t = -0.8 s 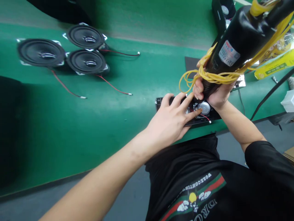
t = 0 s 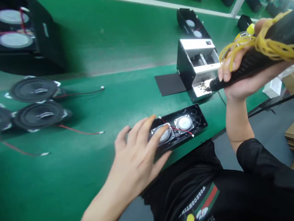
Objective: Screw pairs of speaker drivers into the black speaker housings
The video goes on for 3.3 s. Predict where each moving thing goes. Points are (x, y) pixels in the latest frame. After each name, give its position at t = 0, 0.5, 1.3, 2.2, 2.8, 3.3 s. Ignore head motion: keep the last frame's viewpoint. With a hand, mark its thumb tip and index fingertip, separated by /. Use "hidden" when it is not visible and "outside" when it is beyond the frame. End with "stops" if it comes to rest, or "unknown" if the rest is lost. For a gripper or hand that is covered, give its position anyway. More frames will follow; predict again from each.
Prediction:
black electric screwdriver with yellow cord: (260, 54) (265, 52) (271, 49) (274, 47) (257, 50) (202, 69)
black speaker housing with two drivers: (169, 132) (174, 130) (177, 128) (179, 127) (181, 127) (180, 130)
left hand: (165, 146)/(168, 127) (160, 145)/(158, 133) (160, 147)/(163, 129) (161, 146)/(166, 127) (162, 149)/(166, 126) (170, 139)/(166, 126)
right hand: outside/(242, 53) (267, 69)/(228, 72) (273, 67)/(231, 58) (282, 61)/(231, 65) (278, 50)/(237, 38) (221, 43)/(179, 77)

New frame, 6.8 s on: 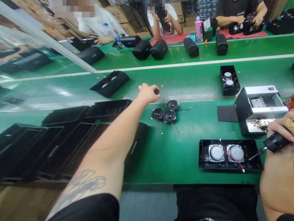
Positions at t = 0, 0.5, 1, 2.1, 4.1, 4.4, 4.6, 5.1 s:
black electric screwdriver with yellow cord: (281, 140) outside outside (257, 124) (239, 142) outside outside outside
black speaker housing with two drivers: (229, 154) (229, 154) (229, 154) (224, 150) (229, 156) (227, 150) (226, 150) (222, 148)
right hand: outside outside outside (255, 126)/(225, 96) (280, 140)/(252, 111) unknown

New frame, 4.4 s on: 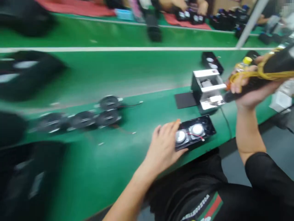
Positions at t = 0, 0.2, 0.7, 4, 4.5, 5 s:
black electric screwdriver with yellow cord: (235, 88) (266, 67) (251, 73) hidden hidden (255, 78)
black speaker housing with two drivers: (188, 134) (187, 134) (182, 134) (180, 134) stops
left hand: (187, 148)/(181, 122) (180, 143)/(177, 122) (179, 143)/(178, 123) (191, 142)/(196, 130) (192, 142)/(197, 130) (187, 144)/(192, 130)

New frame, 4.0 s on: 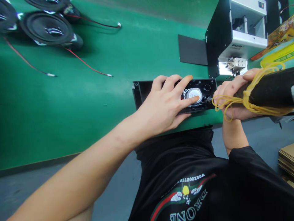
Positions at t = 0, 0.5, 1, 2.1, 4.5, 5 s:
black electric screwdriver with yellow cord: hidden hidden outside outside hidden (257, 91)
black speaker housing with two drivers: (175, 97) (177, 97) (175, 98) (175, 97) (183, 98) (180, 98)
left hand: (188, 111)/(197, 98) (188, 111)/(198, 99) (182, 111)/(192, 97) (181, 107)/(190, 96) (183, 113)/(193, 96) (181, 112)/(191, 98)

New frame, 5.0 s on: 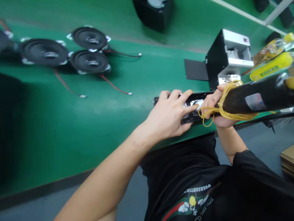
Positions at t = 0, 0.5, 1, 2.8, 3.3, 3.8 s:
black electric screwdriver with yellow cord: (250, 98) (270, 73) (292, 43) hidden hidden (271, 87)
left hand: (189, 121)/(196, 107) (188, 117)/(192, 107) (187, 118)/(192, 107) (194, 114)/(191, 118) (194, 117)/(189, 121) (196, 120)/(190, 120)

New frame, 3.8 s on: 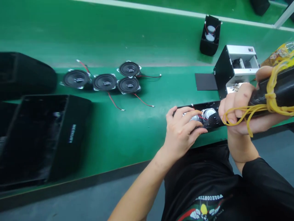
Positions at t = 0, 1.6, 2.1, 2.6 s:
black electric screwdriver with yellow cord: (271, 97) (249, 106) hidden hidden
left hand: (207, 127)/(201, 127) (195, 130)/(195, 118) (195, 129)/(195, 120) (191, 127)/(193, 117)
right hand: outside/(253, 111) (219, 107)/(204, 96) unknown

